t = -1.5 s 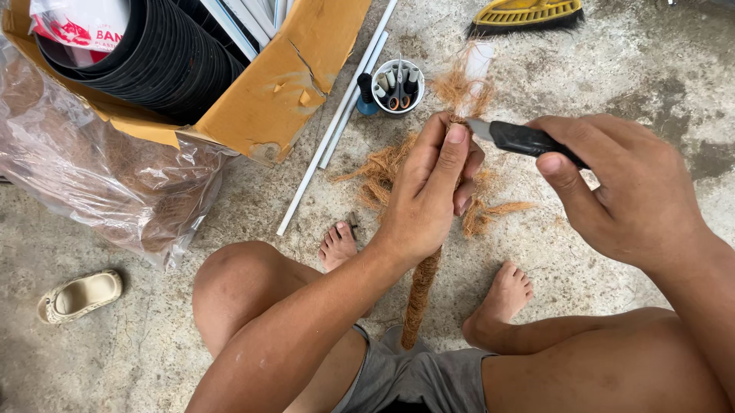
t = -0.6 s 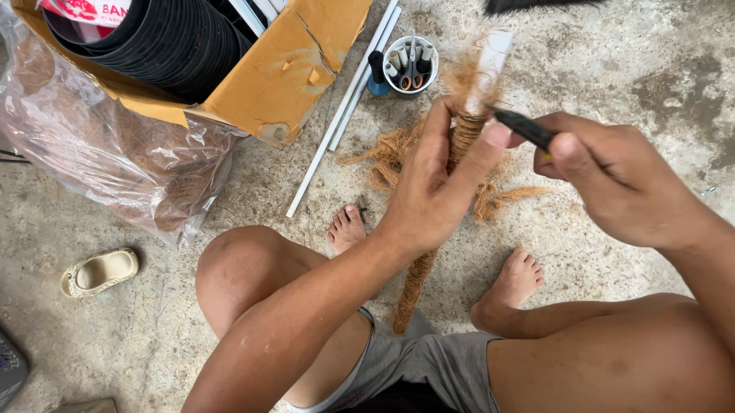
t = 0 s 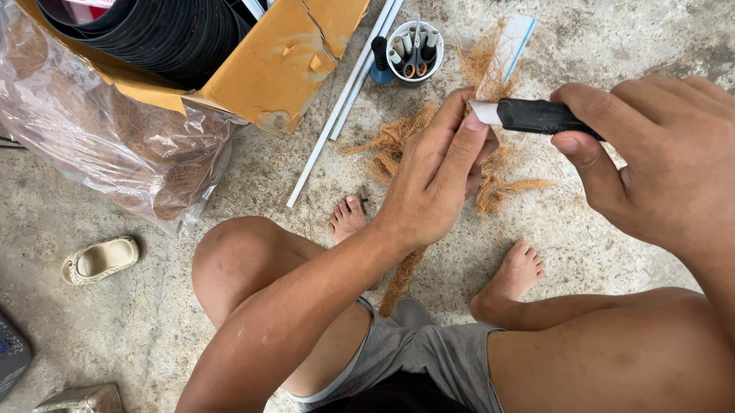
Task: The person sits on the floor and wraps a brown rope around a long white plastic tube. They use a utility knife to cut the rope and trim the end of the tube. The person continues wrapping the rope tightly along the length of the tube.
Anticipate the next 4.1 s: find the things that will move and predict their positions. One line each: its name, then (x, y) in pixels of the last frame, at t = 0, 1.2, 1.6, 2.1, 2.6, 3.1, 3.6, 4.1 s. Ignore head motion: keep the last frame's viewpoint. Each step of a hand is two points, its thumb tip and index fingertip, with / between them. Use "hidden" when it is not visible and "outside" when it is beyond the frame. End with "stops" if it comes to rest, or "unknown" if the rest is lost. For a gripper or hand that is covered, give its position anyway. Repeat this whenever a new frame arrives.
black and yellow utility knife: (542, 117) (526, 121) (515, 117) (527, 121) (527, 123) (524, 127) (523, 124) (516, 117)
left hand: (477, 118)/(496, 111) (484, 120)/(477, 98) (487, 123)/(469, 116) (471, 115)/(472, 124) (479, 125)/(478, 117) (480, 126)/(485, 120) (459, 116)/(476, 134) (452, 111)/(478, 127)
right hand: (548, 136)/(567, 102) (534, 138)/(539, 105) (526, 133)/(538, 104) (545, 139)/(532, 117) (537, 136)/(551, 108) (536, 127)/(528, 139) (529, 139)/(534, 109) (524, 134)/(539, 101)

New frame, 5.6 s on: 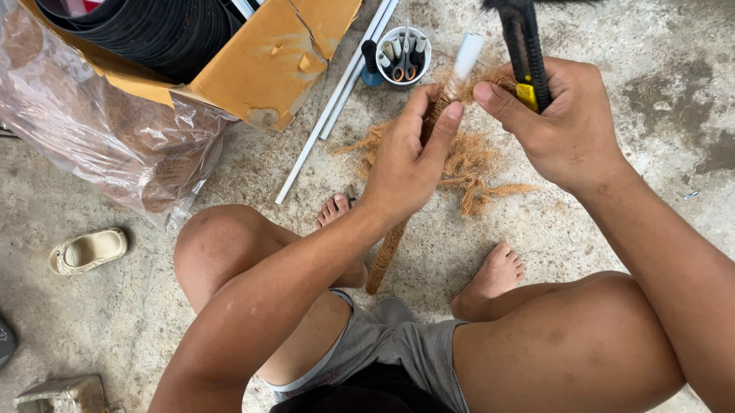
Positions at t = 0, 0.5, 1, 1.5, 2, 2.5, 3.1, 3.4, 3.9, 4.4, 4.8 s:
white tube wrapped in brown rope: (419, 163) (405, 159) (408, 174) (404, 176) (399, 174) (406, 171) (406, 182) (405, 170) (417, 168) (417, 169) (408, 170)
black and yellow utility knife: (525, 52) (641, 37) (474, 120) (469, 121) (467, 110) (486, 116) (475, 125) (466, 118) (491, 122) (479, 122) (471, 113)
left hand: (459, 110)/(461, 105) (433, 108)/(436, 99) (409, 115)/(436, 124) (414, 122)/(428, 113) (416, 120)/(426, 108) (407, 116)/(433, 118) (412, 121)/(441, 120) (411, 129)/(433, 111) (418, 118)/(440, 108) (419, 119)/(446, 108) (418, 120)/(439, 112)
right hand: (480, 95)/(492, 107) (568, 29)/(571, 51) (485, 132)/(484, 104) (480, 139)/(483, 105) (476, 128)/(483, 100) (495, 129)/(494, 103) (488, 137)/(490, 103) (483, 136)/(484, 111) (505, 131)/(490, 117) (492, 135)/(498, 102) (483, 132)/(477, 104)

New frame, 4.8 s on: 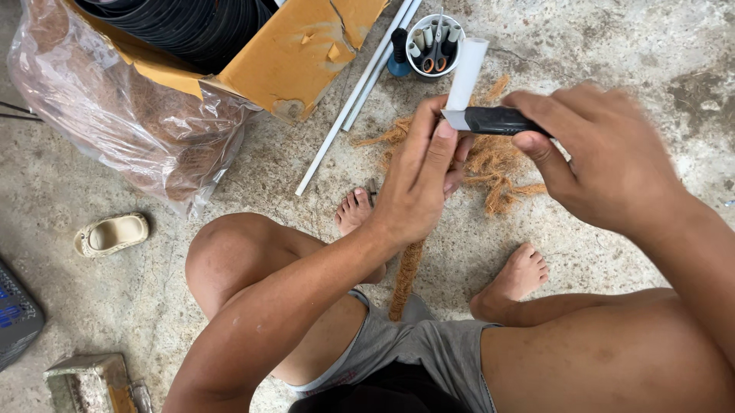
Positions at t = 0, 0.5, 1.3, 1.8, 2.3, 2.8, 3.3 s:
white tube wrapped in brown rope: (435, 180) (448, 184) (449, 184) (450, 190) (439, 182) (430, 183) (479, 161)
black and yellow utility knife: (505, 120) (520, 133) (519, 137) (536, 136) (521, 123) (649, 42) (541, 80)
left hand: (449, 129)/(469, 119) (448, 127)/(484, 126) (448, 130)/(485, 153) (457, 133)/(496, 139) (457, 128)/(481, 114) (473, 106)/(477, 99) (413, 3)/(434, 23)
right hand: (518, 142)/(512, 111) (534, 146)/(527, 110) (532, 156)/(512, 131) (551, 149)/(540, 120) (532, 137)/(546, 96) (596, 82)/(589, 73) (479, 146)/(489, 106)

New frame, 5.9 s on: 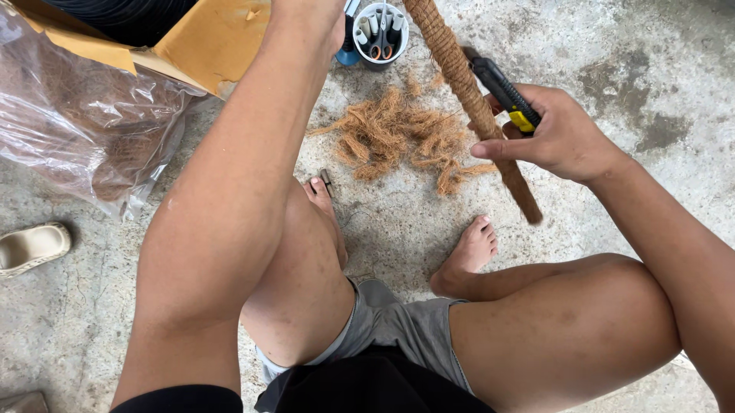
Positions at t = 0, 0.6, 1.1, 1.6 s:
white tube wrapped in brown rope: (463, 83) (450, 65) (502, 61) (520, 44)
black and yellow utility knife: (504, 93) (523, 71) (549, 61) (576, 46)
right hand: (478, 155)/(490, 124) (500, 123)/(503, 100) (515, 128)/(516, 110) (520, 108)/(537, 93)

